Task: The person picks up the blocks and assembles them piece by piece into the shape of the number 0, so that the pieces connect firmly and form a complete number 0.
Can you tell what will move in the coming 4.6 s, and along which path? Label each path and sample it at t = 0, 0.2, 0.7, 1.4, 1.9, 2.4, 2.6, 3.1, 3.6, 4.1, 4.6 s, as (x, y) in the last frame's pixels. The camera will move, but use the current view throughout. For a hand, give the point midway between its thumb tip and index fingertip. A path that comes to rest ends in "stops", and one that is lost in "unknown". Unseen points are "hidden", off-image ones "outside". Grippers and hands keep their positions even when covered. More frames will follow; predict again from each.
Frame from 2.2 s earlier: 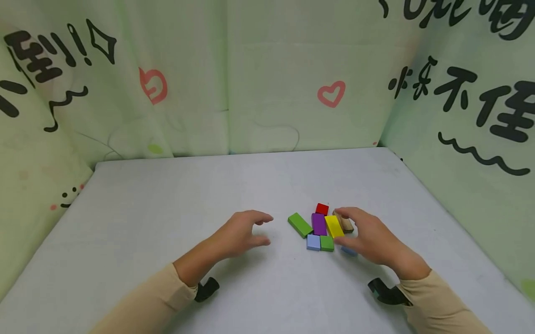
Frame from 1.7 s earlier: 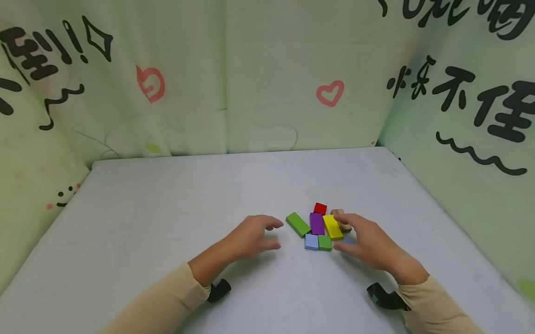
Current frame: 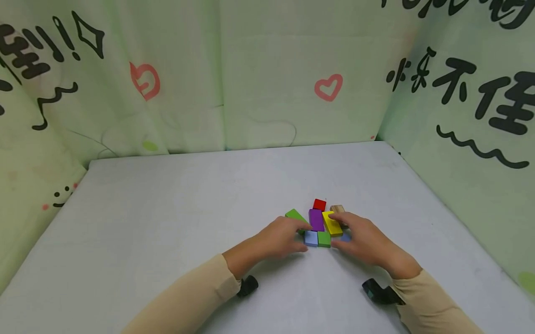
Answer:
light blue square block: (311, 238) (311, 238) (311, 238) (310, 242) (310, 243) (310, 243) (310, 243) (310, 244) (307, 247) stops

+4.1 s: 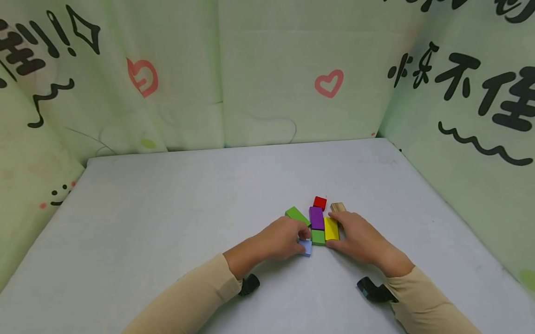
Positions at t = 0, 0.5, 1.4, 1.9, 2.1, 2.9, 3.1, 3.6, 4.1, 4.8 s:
yellow rectangular block: (332, 229) (330, 228) (324, 217) (323, 217) (323, 220) (324, 231) (324, 234) (325, 239) (328, 247) (329, 253)
purple rectangular block: (317, 218) (316, 216) (310, 206) stops
green square block: (318, 238) (316, 235) (309, 222) stops
right hand: (333, 227) (330, 227) (325, 216) (325, 216) (330, 218) (330, 228) (331, 230) (331, 236) (332, 244) (333, 252)

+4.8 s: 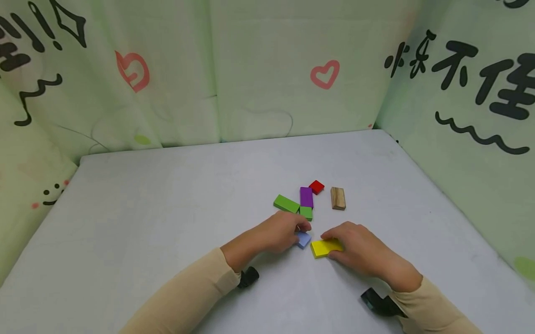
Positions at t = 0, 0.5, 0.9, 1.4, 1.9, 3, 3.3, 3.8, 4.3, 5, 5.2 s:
light blue square block: (303, 239) (306, 241) (309, 241) (310, 241) stops
left hand: (311, 235) (314, 235) (316, 236) (317, 236) (319, 239) (322, 244) stops
right hand: (331, 245) (333, 247) (333, 248) (334, 248) (334, 248) (334, 248) (335, 247) (335, 247) (347, 238) (358, 231) (358, 230)

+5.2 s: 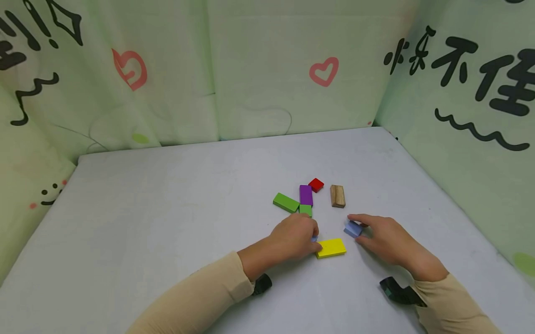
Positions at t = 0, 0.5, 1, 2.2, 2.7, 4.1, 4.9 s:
light blue square block: (354, 229) (353, 229) (351, 226) (343, 230) stops
right hand: (357, 228) (358, 226) (357, 224) (349, 231) stops

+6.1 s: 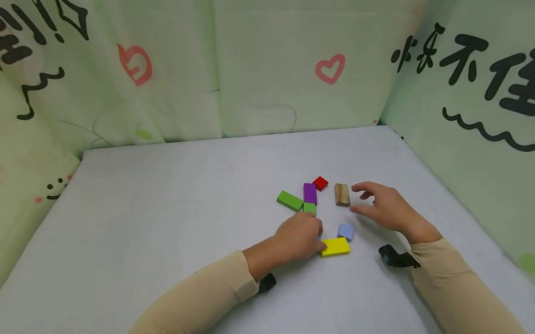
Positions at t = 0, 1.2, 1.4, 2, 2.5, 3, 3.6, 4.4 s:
natural wood block: (342, 195) (341, 194) (341, 194) (339, 196) (337, 205) (336, 209) stops
right hand: (356, 198) (349, 192) (348, 192) (347, 195) (344, 203) (343, 207) stops

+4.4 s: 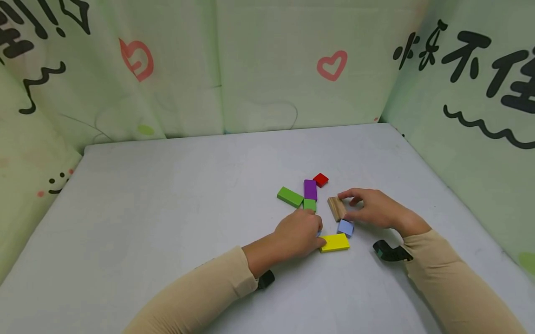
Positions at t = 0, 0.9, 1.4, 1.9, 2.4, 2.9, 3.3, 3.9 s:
right hand: (345, 207) (345, 206) (345, 203) (344, 193) (338, 183) (330, 178) (328, 179) (333, 178)

